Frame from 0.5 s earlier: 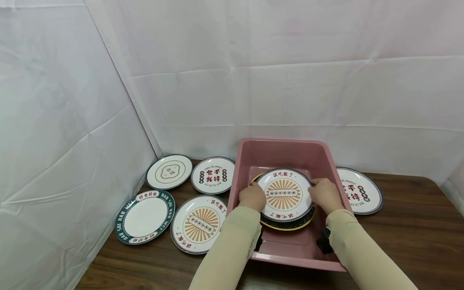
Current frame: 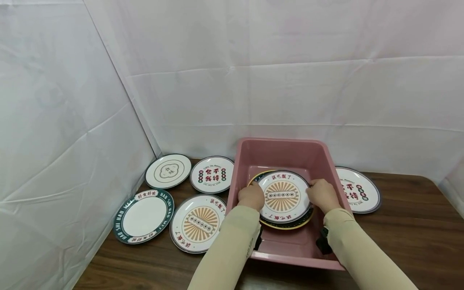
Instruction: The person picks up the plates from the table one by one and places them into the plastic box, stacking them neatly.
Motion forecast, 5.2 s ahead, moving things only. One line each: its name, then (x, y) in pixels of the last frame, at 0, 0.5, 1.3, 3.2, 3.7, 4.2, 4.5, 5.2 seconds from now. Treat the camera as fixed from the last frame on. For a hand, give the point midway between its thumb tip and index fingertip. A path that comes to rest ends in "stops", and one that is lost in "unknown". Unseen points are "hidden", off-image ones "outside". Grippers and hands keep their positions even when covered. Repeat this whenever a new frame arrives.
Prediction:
white plate with red Chinese characters: (355, 191) (355, 191) (355, 191) (355, 191) (355, 191) (353, 188) (355, 190) (368, 190)
left hand: (257, 185) (259, 195) (259, 196) (230, 151) (219, 191) (220, 200) (219, 201) (215, 197)
right hand: (308, 183) (308, 192) (309, 196) unknown

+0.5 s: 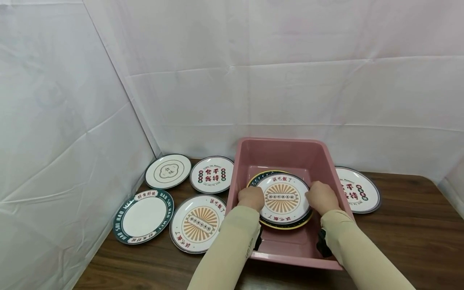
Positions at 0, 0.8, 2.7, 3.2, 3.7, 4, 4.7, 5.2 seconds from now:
white plate with red Chinese characters: (355, 191) (355, 191) (355, 191) (355, 191) (356, 194) (359, 196) (371, 196) (397, 193)
left hand: (258, 195) (259, 196) (230, 151) (218, 191) (220, 200) (219, 201) (215, 197) (213, 198)

